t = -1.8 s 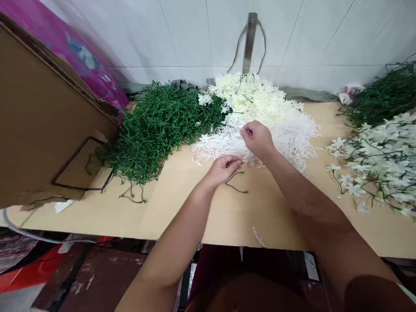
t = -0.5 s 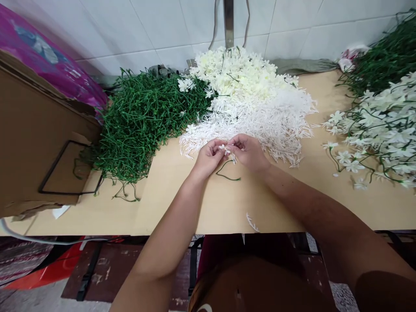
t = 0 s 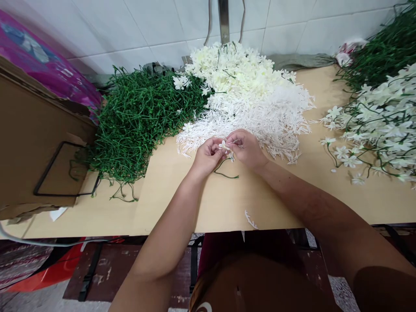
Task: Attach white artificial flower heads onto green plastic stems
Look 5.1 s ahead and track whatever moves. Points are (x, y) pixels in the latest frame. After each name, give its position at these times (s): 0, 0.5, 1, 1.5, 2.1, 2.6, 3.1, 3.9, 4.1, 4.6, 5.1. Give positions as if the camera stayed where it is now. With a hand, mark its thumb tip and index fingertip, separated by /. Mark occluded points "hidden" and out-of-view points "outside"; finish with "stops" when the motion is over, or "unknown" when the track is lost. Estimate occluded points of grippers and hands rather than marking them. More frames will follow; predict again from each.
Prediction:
left hand: (233, 149)/(224, 143) (229, 149)/(223, 141) (228, 151)/(225, 141) (224, 151)/(223, 139) (225, 150)/(224, 138) (228, 152)/(224, 140) (229, 147)/(224, 146) (228, 145)/(223, 150) (226, 146)/(221, 151) (228, 143)/(223, 142) (227, 142)/(220, 143)
right hand: (226, 143)/(229, 146) (229, 144)/(229, 147) (227, 145)/(226, 149) (225, 147)/(225, 150) (229, 144)/(228, 147) (226, 148)/(226, 149) (222, 142)/(230, 143) (226, 146)/(230, 149) (225, 147)/(229, 149) (223, 141)/(232, 138) (221, 144)/(229, 142)

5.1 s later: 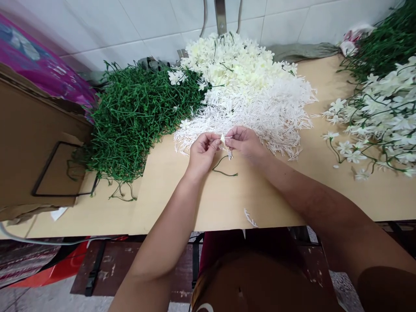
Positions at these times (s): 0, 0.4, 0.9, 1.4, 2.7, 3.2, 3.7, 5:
green forked plastic stem: (220, 172) (220, 172) (220, 172) (220, 172) (220, 172) (220, 172) (221, 164) (215, 163)
left hand: (225, 139)/(218, 140) (223, 141)/(217, 144) (221, 140)/(216, 145) (226, 141)/(221, 146) (228, 145)/(222, 149) (224, 150)/(221, 152) (221, 153)/(219, 151) (227, 143)/(220, 147)
right hand: (218, 141)/(228, 139) (213, 145)/(226, 143) (214, 141)/(224, 143) (216, 140)/(227, 140) (220, 148)/(226, 142) (218, 150)/(226, 146) (221, 143)/(231, 139) (226, 140)/(232, 139)

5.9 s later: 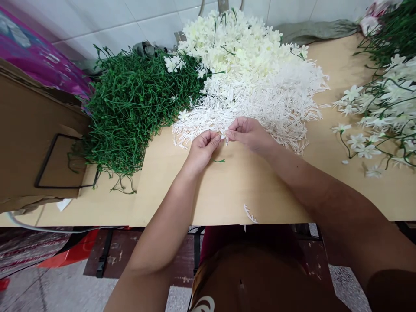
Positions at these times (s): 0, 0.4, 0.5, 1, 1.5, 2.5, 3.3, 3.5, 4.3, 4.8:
white artificial flower head: (225, 135) (222, 136) (223, 135) (223, 136) (221, 139) (220, 143) (226, 138) (226, 137) (224, 140) (222, 144)
left hand: (227, 135)/(219, 142) (226, 136)/(217, 143) (226, 135)/(218, 144) (225, 132)/(218, 147) (223, 135)/(215, 147) (225, 138)/(217, 150) (227, 137)/(223, 150) (228, 137)/(222, 149) (227, 136)/(218, 149) (228, 137)/(217, 152)
right hand: (219, 136)/(230, 136) (215, 141)/(228, 135) (216, 141)/(227, 135) (219, 137)/(227, 136) (213, 145)/(226, 139) (213, 149)/(225, 143) (226, 139)/(228, 138) (224, 141)/(228, 139) (221, 149)/(228, 141) (216, 150)/(227, 142)

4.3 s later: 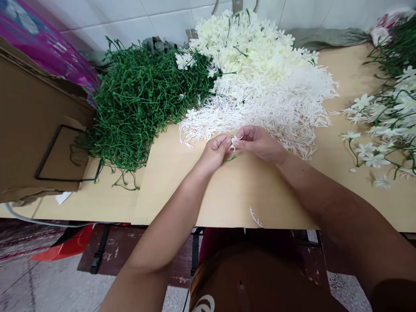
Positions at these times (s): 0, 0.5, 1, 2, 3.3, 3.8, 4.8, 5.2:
green forked plastic stem: (226, 159) (225, 162) (227, 163) (208, 162) stops
white artificial flower head: (234, 141) (232, 145) (231, 143) (234, 155) stops
white artificial flower head: (191, 114) (191, 114) (191, 114) (191, 113) (234, 125) (235, 132) (239, 130) (239, 132)
left hand: (239, 137)/(227, 150) (240, 138)/(226, 153) (239, 136)/(227, 152) (188, 111)/(186, 107) (235, 128)/(235, 126) (238, 133)/(239, 130) (240, 130)/(243, 130) (242, 130)/(241, 132)
right hand: (232, 150)/(238, 143) (226, 150)/(236, 144) (224, 148)/(237, 143) (235, 140)/(233, 144) (240, 133)/(241, 139) (242, 133)/(243, 134) (244, 136)/(245, 133) (246, 134)/(248, 133)

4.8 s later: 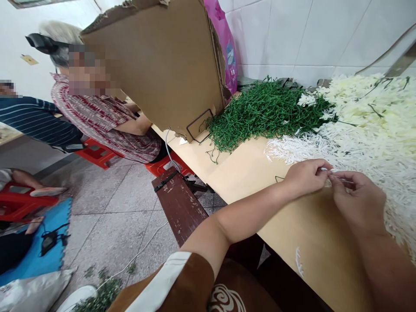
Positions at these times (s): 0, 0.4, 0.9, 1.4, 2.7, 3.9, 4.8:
white artificial flower head: (330, 172) (330, 173) (331, 175) (330, 175) (345, 172) (352, 174) (354, 175)
right hand: (331, 180)/(332, 178) (335, 179)/(338, 180) (337, 179)/(340, 180) (336, 178)/(337, 178) (341, 173)/(336, 175) (336, 173)/(338, 174) (333, 172)/(336, 173)

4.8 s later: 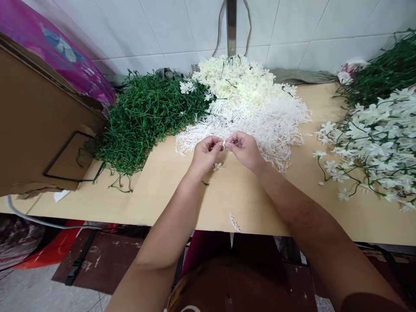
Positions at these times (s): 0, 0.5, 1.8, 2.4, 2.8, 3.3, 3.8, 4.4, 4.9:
green forked plastic stem: (204, 181) (204, 181) (207, 171) (211, 172) (212, 173) (212, 173) (211, 172) (210, 174) (207, 176)
white artificial flower head: (218, 166) (218, 166) (223, 173) (226, 172) (226, 172) (228, 173) (227, 173) (226, 176) (222, 180)
white artificial flower head: (224, 143) (221, 146) (227, 144) (224, 148) (225, 149) (221, 151) (223, 150) (223, 155) (222, 158)
left hand: (225, 143)/(223, 145) (216, 153)/(216, 152) (221, 146)/(217, 152) (226, 150)/(222, 154) (226, 151)/(222, 155) (220, 154)/(217, 157) (223, 153)/(218, 156) (223, 155)/(218, 158) (224, 158)/(216, 162)
right hand: (224, 144)/(227, 143) (219, 144)/(226, 144) (226, 146)/(231, 145) (223, 152)/(227, 151) (221, 154)/(229, 152) (215, 158)/(226, 155) (218, 155)/(226, 152) (218, 160)/(228, 156) (216, 165)/(226, 160)

